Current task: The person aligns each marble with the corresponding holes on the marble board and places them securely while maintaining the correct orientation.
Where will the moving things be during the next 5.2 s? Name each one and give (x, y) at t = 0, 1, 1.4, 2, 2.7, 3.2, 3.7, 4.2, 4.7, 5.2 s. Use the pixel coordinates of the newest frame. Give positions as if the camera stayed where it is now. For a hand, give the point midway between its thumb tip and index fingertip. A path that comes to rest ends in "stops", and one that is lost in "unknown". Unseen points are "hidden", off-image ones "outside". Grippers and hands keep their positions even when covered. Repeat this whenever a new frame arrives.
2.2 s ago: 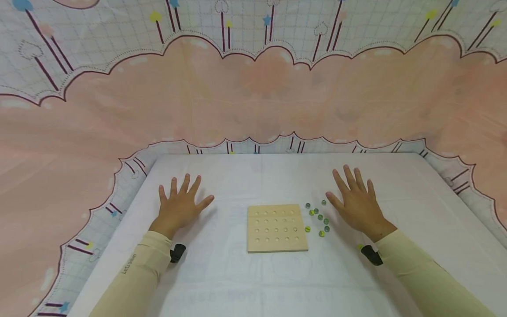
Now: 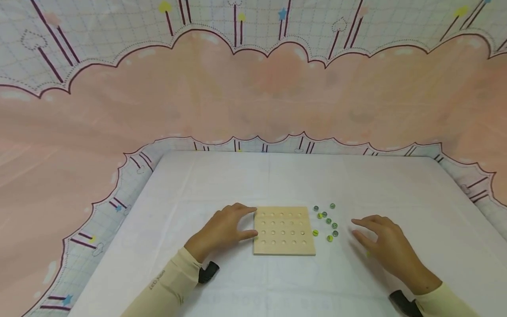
yellow-green glass marble: (370, 254) (370, 254) (370, 254) (370, 254) (369, 250) (356, 238) (336, 228) (318, 224) (311, 225) (306, 231)
right hand: (347, 229) (343, 235) (352, 243) (360, 252) (362, 252) (350, 240) (329, 231) (312, 227) (305, 227) (302, 233)

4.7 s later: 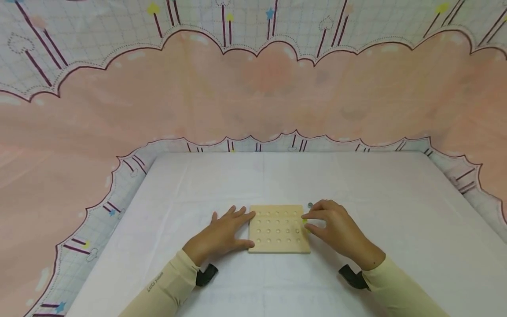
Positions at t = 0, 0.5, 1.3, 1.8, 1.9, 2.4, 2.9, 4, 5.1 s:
yellow-green glass marble: (305, 222) (300, 227) (300, 233) (298, 239) stops
right hand: (298, 224) (296, 230) (295, 235) (293, 240) (293, 241) (293, 242) (293, 243) (293, 240) (303, 231)

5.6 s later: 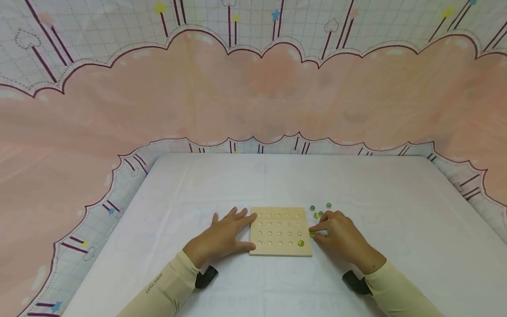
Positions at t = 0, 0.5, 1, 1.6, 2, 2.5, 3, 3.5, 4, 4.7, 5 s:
yellow-green glass marble: (312, 233) (312, 235) (312, 233) (309, 232) (304, 231) (300, 231) stops
right hand: (306, 236) (306, 236) (306, 235) (304, 234) (299, 233) (294, 232) (293, 233) (293, 233) (297, 227) (306, 221) (312, 219)

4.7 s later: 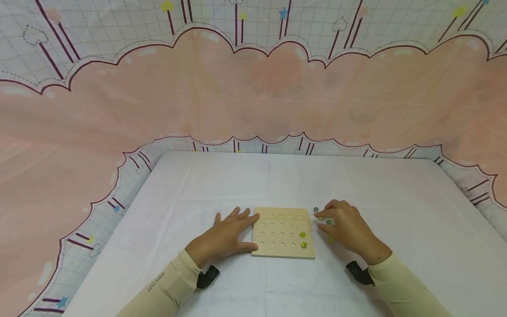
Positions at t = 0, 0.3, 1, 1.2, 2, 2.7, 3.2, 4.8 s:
dark green glass marble: (329, 222) (329, 222) (329, 222) (329, 222) (329, 221) (326, 221) (323, 219) (301, 224)
right hand: (310, 222) (315, 220) (322, 222) (323, 222) (323, 223) (320, 223) (317, 221) (295, 224)

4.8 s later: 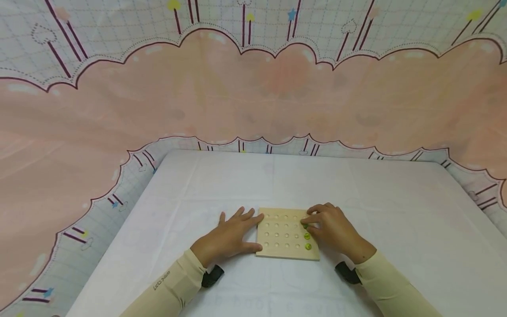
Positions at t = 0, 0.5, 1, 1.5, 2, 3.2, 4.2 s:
right hand: (298, 227) (298, 227) (298, 227) (305, 221) (314, 221) stops

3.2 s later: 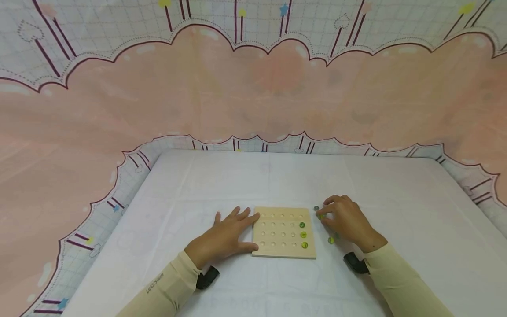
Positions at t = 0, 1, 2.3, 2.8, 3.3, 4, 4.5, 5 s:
yellow-green glass marble: (320, 217) (320, 217) (319, 214) (318, 214) (310, 213) (300, 213) stops
right hand: (313, 219) (313, 219) (311, 217) (311, 215) (304, 214) (295, 214) stops

